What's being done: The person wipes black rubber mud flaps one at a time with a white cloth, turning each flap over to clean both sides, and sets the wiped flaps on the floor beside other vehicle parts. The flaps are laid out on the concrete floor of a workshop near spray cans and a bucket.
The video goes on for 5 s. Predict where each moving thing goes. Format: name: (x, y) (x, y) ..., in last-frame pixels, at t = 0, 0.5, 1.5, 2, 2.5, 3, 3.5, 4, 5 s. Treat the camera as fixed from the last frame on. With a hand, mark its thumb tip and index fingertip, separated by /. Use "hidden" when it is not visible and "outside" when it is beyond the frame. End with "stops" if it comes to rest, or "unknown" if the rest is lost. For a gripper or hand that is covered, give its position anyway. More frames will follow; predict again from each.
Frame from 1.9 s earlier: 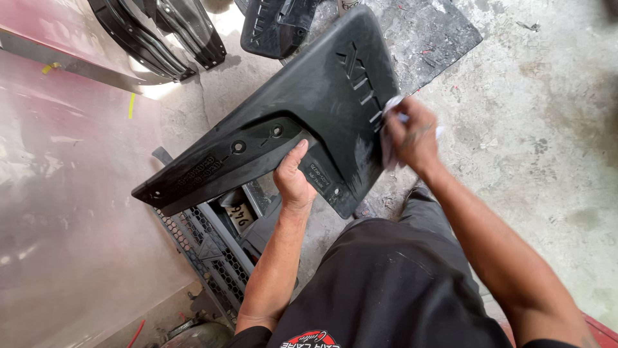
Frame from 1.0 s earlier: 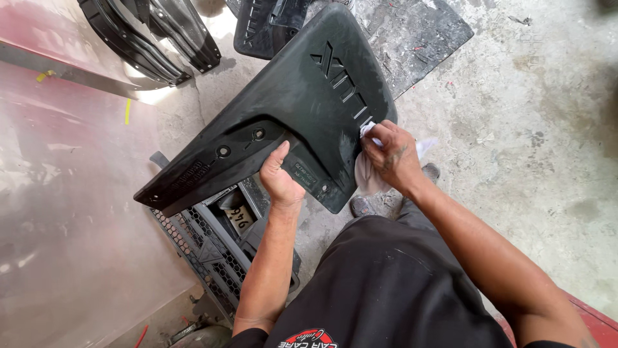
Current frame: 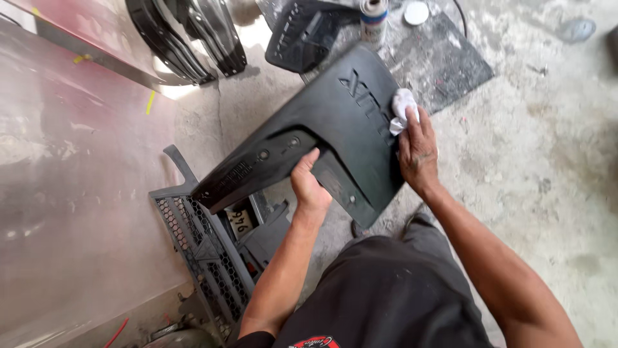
black Hilux mud flap: (340, 130) (362, 169) (406, 117) (402, 105) stops
smaller black Hilux mud flap: (304, 37) (304, 37) (304, 37) (304, 37) (305, 34) (233, 28) (218, 70) (232, 91) (215, 103)
white cloth: (402, 108) (387, 102) (527, 238) (476, 245) (466, 233) (365, 82) (239, 91) (242, 97) (270, 85)
left hand: (312, 154)/(315, 139) (336, 178)/(343, 174) (378, 123)/(379, 128) (385, 147)/(384, 148) (291, 64)/(292, 67) (235, 68)/(232, 62) (231, 125)/(227, 121) (238, 129)/(233, 122) (216, 143)/(207, 132)
right hand: (393, 140)/(396, 115) (403, 91)/(397, 84) (530, 223)/(519, 220) (471, 224)/(473, 222) (462, 208)/(466, 205) (372, 81)/(375, 67) (244, 85)/(239, 74) (243, 96)/(234, 87) (243, 85)/(238, 76)

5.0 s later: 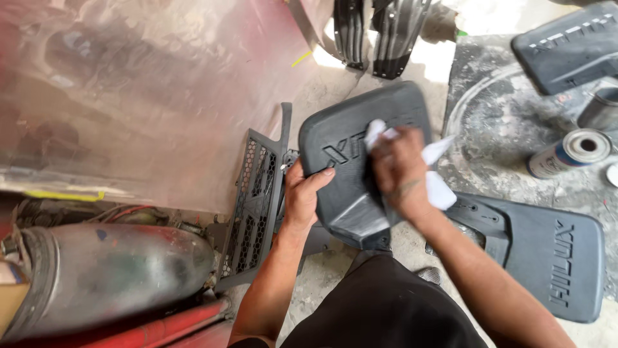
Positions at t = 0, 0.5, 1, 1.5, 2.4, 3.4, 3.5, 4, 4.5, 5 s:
smaller black Hilux mud flap: (359, 166) (367, 173) (356, 177) (354, 192) (357, 188) (385, 194) (383, 198) (383, 159) (412, 51) (462, 103)
white cloth: (415, 159) (390, 131) (387, 171) (397, 192) (406, 161) (414, 150) (405, 133) (408, 169) (428, 230) (442, 262)
left hand: (330, 170)/(329, 154) (332, 184)/(335, 175) (317, 189)/(319, 177) (307, 201)/(310, 185) (301, 199)/(308, 179) (334, 205)/(342, 187) (335, 204)/(345, 182) (308, 189)/(306, 156) (307, 98)/(303, 72) (416, 99)/(421, 100)
right hand: (391, 141)/(394, 132) (387, 151)/(389, 152) (390, 153)/(392, 147) (395, 150)/(403, 147) (404, 142)/(405, 138) (404, 96)/(404, 94) (386, 116)/(384, 110) (419, 145)/(424, 128) (432, 217)/(427, 207) (463, 254)/(448, 244)

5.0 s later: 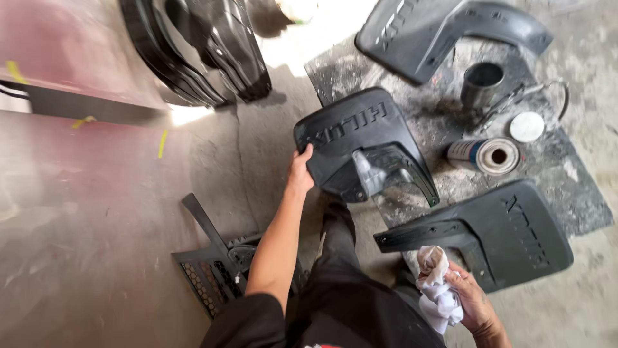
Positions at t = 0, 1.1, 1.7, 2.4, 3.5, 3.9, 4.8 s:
smaller black Hilux mud flap: (357, 145) (377, 137) stops
black Hilux mud flap: (420, 34) (420, 34) (440, 27) outside (223, 44) (223, 44) (269, 82)
white cloth: (436, 288) (376, 270) (343, 263) outside (376, 1) outside outside
left hand: (310, 143)/(314, 137) (362, 55)/(351, 37) (415, 33)/(423, 33) (327, 51)/(354, 16) (172, 66)/(186, 40) (165, 65)/(176, 42) (242, 35)/(265, 19)
right hand: (448, 272)/(428, 262) (378, 258)/(373, 248) (345, 253)/(351, 246) outside (367, 10)/(365, 14) outside outside

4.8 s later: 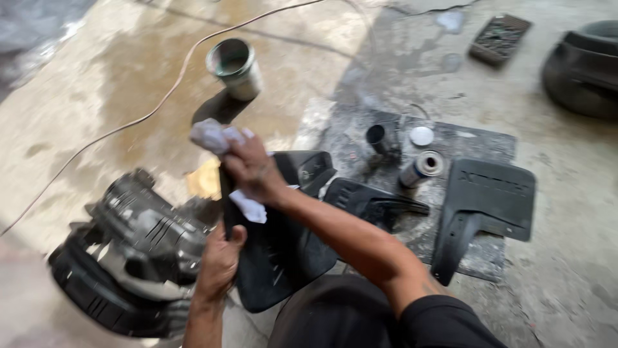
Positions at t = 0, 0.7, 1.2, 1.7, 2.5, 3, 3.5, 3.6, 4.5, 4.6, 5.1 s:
black Hilux mud flap: (280, 237) (268, 204) (204, 163) (232, 174) (198, 166) (227, 168) (216, 227) (220, 228) (239, 242) (234, 241) (216, 229)
white cloth: (222, 155) (198, 172) (248, 187) (264, 138) (284, 193) (281, 185) (250, 188) (250, 179) (226, 167) (217, 182) (220, 172)
left hand: (237, 227)/(239, 207) (246, 221)/(230, 197) (187, 221)/(190, 199) (254, 233)/(243, 215) (227, 225)/(221, 210) (265, 250)/(236, 237) (205, 264)/(194, 250) (213, 265)/(202, 248) (211, 280)/(206, 249) (207, 269)/(204, 241) (191, 276)/(181, 246)
right hand: (228, 174)/(214, 160) (224, 175)/(216, 153) (265, 208)/(255, 191) (254, 176)/(244, 152) (277, 180)/(288, 162) (263, 188)/(266, 182) (259, 171)/(255, 170) (246, 190)/(246, 187) (230, 178)/(225, 167) (210, 206)/(195, 195) (206, 186)/(198, 175)

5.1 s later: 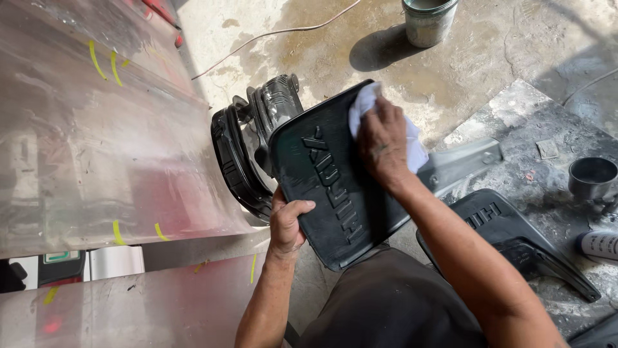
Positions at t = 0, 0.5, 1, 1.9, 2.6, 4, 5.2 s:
black Hilux mud flap: (348, 176) (349, 166) (356, 148) (331, 114) (305, 124) (326, 203) (321, 194)
white cloth: (381, 121) (414, 130) (360, 157) (338, 191) (386, 149) (452, 143) (391, 217)
left hand: (309, 207)/(311, 175) (290, 169)/(300, 164) (274, 165)/(302, 158) (266, 145)/(274, 149) (328, 195)/(325, 181) (315, 287)/(322, 262) (313, 271)/(319, 241)
right hand: (359, 128)/(358, 113) (377, 129)/(371, 108) (318, 202)/(299, 188) (346, 213)/(332, 205) (386, 138)/(387, 127) (436, 151)/(447, 141) (396, 227)/(399, 217)

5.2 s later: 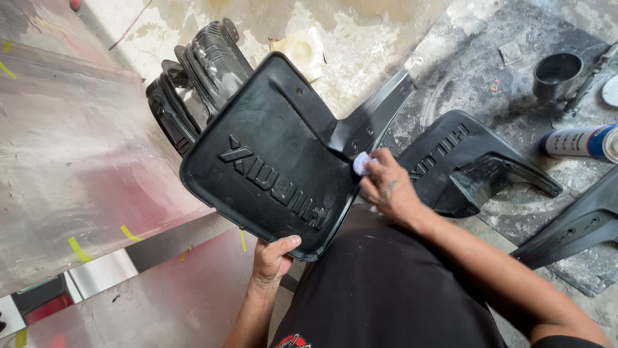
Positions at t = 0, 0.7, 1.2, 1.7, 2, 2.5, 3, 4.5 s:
smaller black Hilux mud flap: (454, 164) (454, 164) (454, 164) (454, 164) (454, 164) (454, 164) (454, 164) (441, 230)
black Hilux mud flap: (285, 159) (288, 151) (298, 142) (308, 160) (311, 156) (366, 49) (425, 40) (439, 84)
white cloth: (363, 164) (346, 156) (360, 201) (410, 133) (431, 99) (446, 207) (424, 269) (424, 212)
left hand: (295, 240)/(294, 209) (309, 231)/(304, 194) (314, 223)/(310, 194) (302, 239)/(300, 204) (297, 235)/(294, 200) (351, 119)/(352, 98) (424, 94)/(421, 84) (388, 218)/(409, 190)
right hand: (370, 174)/(371, 163) (356, 165)/(352, 155) (373, 209)/(360, 196) (377, 146)/(371, 126) (422, 117)/(419, 102) (464, 184)/(457, 180) (430, 251)/(431, 247) (407, 218)/(430, 198)

